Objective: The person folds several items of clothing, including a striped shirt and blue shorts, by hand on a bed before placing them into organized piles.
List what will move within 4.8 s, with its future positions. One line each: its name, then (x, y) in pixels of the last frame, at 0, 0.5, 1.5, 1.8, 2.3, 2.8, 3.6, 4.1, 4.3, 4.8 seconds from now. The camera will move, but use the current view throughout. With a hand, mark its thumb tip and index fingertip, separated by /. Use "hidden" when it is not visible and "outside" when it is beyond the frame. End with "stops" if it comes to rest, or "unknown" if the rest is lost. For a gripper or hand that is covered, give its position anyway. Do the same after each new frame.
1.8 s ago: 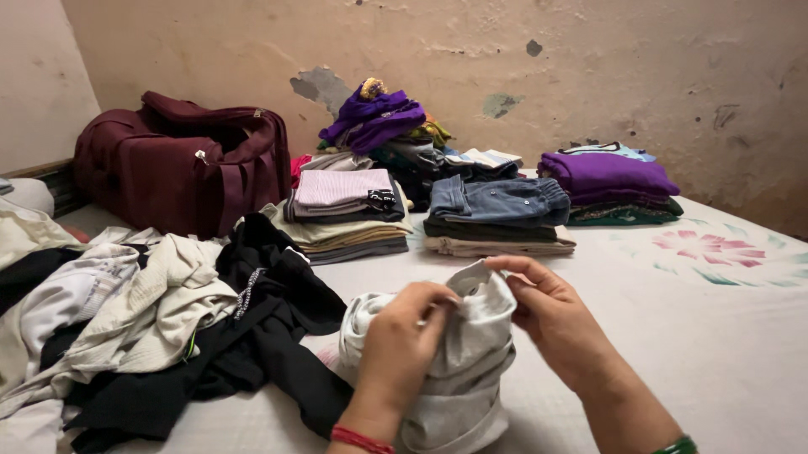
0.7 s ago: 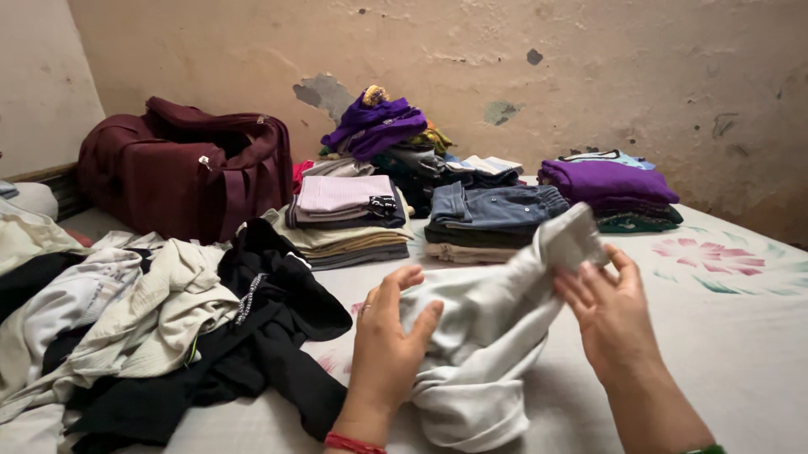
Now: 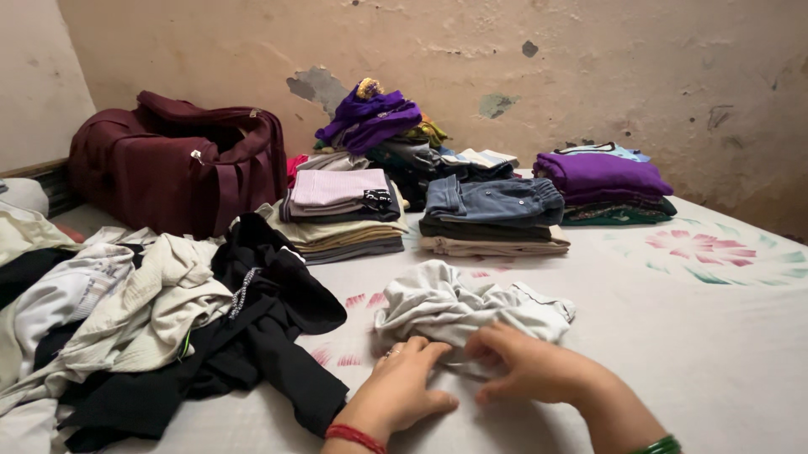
light grey short-sleeved shirt: (465, 313) (466, 311) (472, 397) (469, 397) (498, 413) (504, 410) (489, 282) (498, 235) (479, 271) (346, 315)
left hand: (452, 409)/(450, 346) (442, 348)/(444, 326) (229, 297)/(243, 287) (261, 310)/(270, 308) (335, 398)/(346, 353) (309, 341)/(322, 339) (278, 36)/(277, 9) (248, 18)/outside (284, 86)/outside (176, 94)/outside
right hand: (481, 407)/(464, 360) (465, 332)/(466, 329) (667, 265)/(619, 241) (690, 257)/(641, 225) (711, 225)/(699, 220) (703, 244)/(698, 241) (720, 76)/(690, 52) outside (723, 55)/outside (499, 144)/(455, 147)

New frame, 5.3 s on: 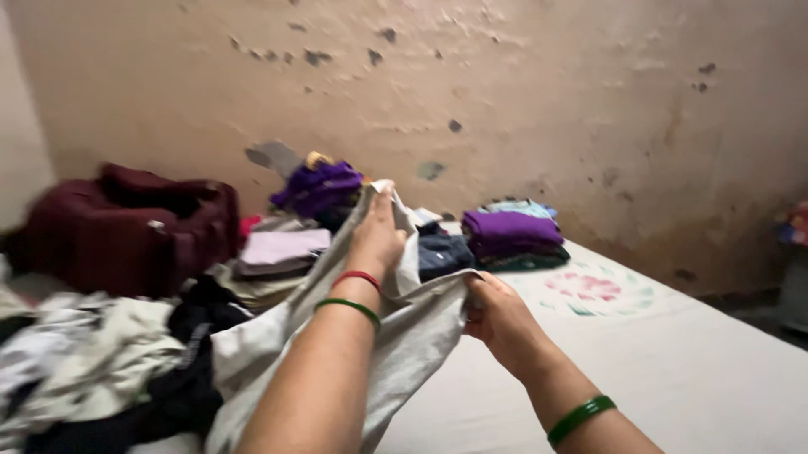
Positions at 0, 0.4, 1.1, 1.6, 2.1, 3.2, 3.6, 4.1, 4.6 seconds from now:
light grey short-sleeved shirt: (385, 334) (384, 380) (460, 394) (493, 393) (499, 389) (491, 382) (505, 381) (498, 391) (441, 395)
left hand: (402, 234)/(387, 182) (518, 320)/(493, 274) (428, 402)/(426, 390) (336, 392)/(354, 386) (379, 378)/(383, 365) (367, 370)/(368, 362) (343, 356)/(338, 358) (351, 388)/(337, 339) outside/(365, 436)
right hand: (472, 279)/(454, 278) (562, 336)/(556, 333) (631, 374)/(638, 355) (386, 436)/(377, 414) (452, 384)/(442, 372) (421, 405)/(410, 379) (399, 364)/(378, 371) (423, 365)/(415, 366) outside

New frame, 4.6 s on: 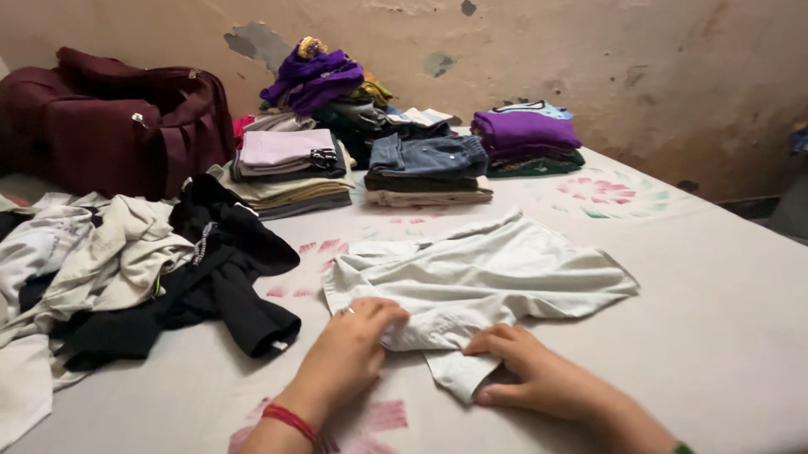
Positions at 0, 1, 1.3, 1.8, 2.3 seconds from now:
light grey short-sleeved shirt: (470, 284) (448, 301) (443, 294) (450, 286) (449, 344)
left hand: (371, 348)/(398, 318) (338, 354)/(370, 322) (350, 355)/(376, 331) (319, 330)/(331, 313) (322, 393)/(339, 402)
right hand: (483, 398)/(468, 358) (555, 332)/(544, 311) (584, 294)/(570, 277) (597, 305)/(578, 289) (650, 382)/(623, 359)

